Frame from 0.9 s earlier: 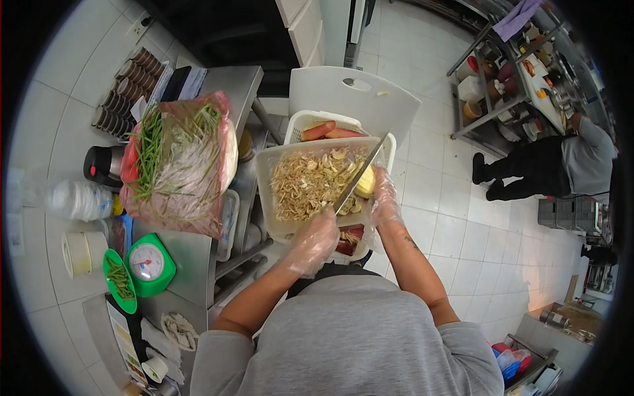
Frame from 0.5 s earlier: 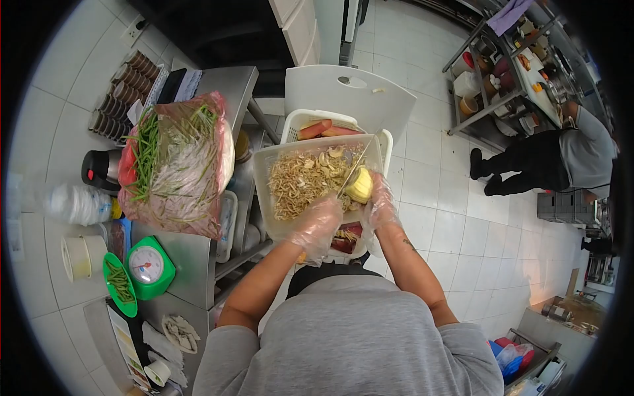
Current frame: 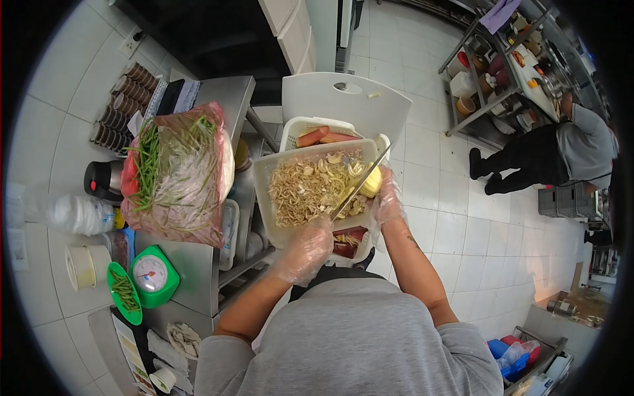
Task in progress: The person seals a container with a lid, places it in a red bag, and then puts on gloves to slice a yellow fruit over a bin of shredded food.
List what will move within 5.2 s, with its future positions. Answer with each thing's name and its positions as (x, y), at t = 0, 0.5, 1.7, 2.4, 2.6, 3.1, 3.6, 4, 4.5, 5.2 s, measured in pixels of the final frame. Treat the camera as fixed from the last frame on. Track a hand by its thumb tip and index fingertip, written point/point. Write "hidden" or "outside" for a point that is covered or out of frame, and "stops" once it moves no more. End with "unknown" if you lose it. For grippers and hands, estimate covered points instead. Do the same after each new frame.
kitchen knife with orange handle: (347, 201) (348, 196) (311, 192) (314, 197) (314, 197) (314, 197) (314, 197) (314, 197) (317, 196) (327, 210)
pale yellow banana blossom piece: (371, 181) (363, 187) (366, 189) (362, 198) (360, 199) (360, 192) (356, 211) (353, 195) (361, 197) (365, 194)
left hand: (328, 231)/(323, 231) (328, 230)/(324, 228) (300, 218)/(291, 207) (350, 197)/(347, 186) (353, 198)/(346, 194) (359, 188)/(353, 175) (348, 191)/(343, 183) (310, 135)/(305, 125) (318, 213)/(304, 211) (316, 230)/(318, 213)
right hand: (382, 164)/(370, 167) (375, 167)/(362, 171) (378, 173)/(367, 170) (367, 182)/(357, 177) (368, 181)/(357, 181) (367, 174)/(356, 174) (359, 186)/(348, 184) (368, 173)/(350, 176) (375, 181)/(362, 182) (378, 176)/(363, 178)

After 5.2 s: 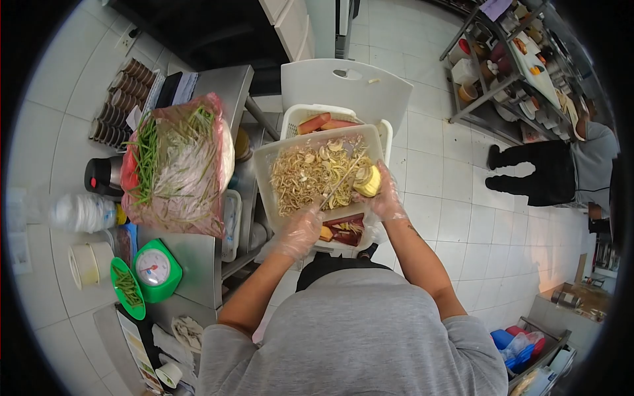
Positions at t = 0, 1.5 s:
kitchen knife with orange handle: (329, 196) (349, 194)
left hand: (319, 217)/(320, 200) (328, 218)/(328, 215)

